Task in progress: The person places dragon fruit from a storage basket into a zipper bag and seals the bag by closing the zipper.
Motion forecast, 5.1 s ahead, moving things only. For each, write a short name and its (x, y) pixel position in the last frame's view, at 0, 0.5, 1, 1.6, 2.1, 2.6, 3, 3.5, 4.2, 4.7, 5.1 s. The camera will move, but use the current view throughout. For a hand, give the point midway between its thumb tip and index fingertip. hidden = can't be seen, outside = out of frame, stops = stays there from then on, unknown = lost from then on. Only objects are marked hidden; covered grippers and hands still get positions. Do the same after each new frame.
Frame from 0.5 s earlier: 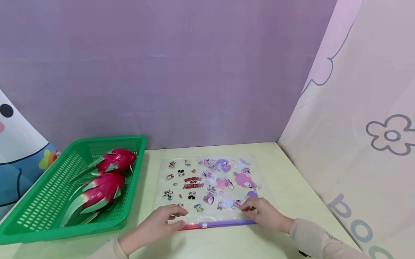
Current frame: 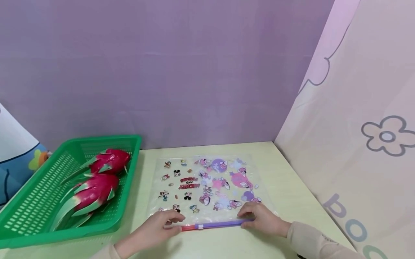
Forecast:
clear bag with purple zipper: (230, 187) (229, 188) (228, 185) (219, 179) (217, 177) (207, 177) (202, 166) (199, 160) (201, 171) stops
left hand: (183, 225) (184, 226) (183, 219) (203, 202) (202, 189) (188, 183) (172, 183) (170, 187) (179, 180) stops
right hand: (238, 223) (237, 221) (237, 210) (217, 201) (207, 194) (217, 176) (231, 161) (234, 159) (218, 159) (210, 160) (209, 160)

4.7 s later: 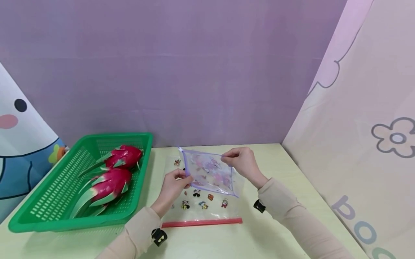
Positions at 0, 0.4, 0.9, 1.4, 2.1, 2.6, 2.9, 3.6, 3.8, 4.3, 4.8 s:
pink dragon fruit: (111, 184) (111, 184) (111, 184) (111, 184) (112, 184) (113, 184) (114, 184) (113, 183) (114, 182) (113, 175) (115, 169)
left hand: (190, 177) (190, 179) (181, 193) (133, 192) (101, 186) (105, 188) (108, 189) (108, 189) (108, 188) (107, 182) (111, 174)

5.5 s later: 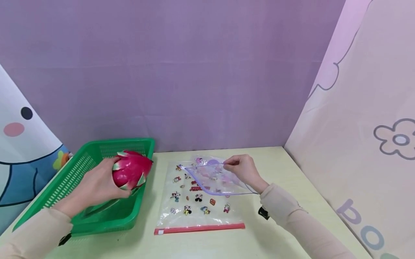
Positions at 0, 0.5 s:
pink dragon fruit: (128, 172) (141, 171)
left hand: (125, 177) (137, 177)

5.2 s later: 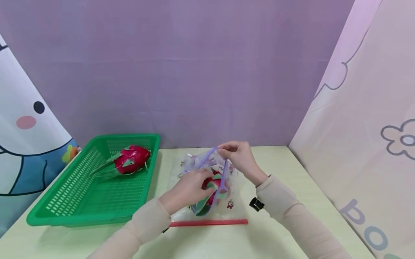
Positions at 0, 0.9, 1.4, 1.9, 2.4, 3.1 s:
pink dragon fruit: (212, 189) (212, 185) (212, 184) (212, 184) (220, 178) (221, 176)
left hand: (213, 185) (192, 175) (195, 180) (195, 176) (194, 162) (195, 156)
right hand: (216, 150) (220, 148) (221, 149) (221, 148) (228, 145) (234, 178)

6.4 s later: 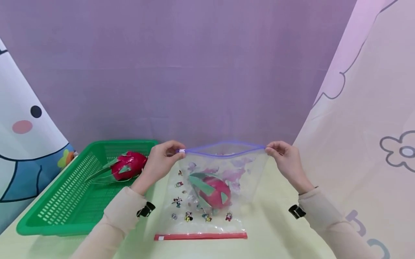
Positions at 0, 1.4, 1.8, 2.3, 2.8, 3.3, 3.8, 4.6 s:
right hand: (265, 149) (243, 138) (200, 150) (186, 156) (187, 156) (188, 158) (195, 157) (194, 158)

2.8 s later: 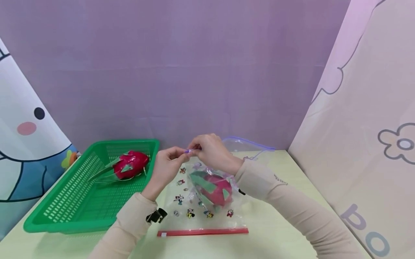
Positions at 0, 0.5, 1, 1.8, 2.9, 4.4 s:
right hand: (188, 153) (188, 155) (195, 154) (194, 155) (199, 156) (205, 155)

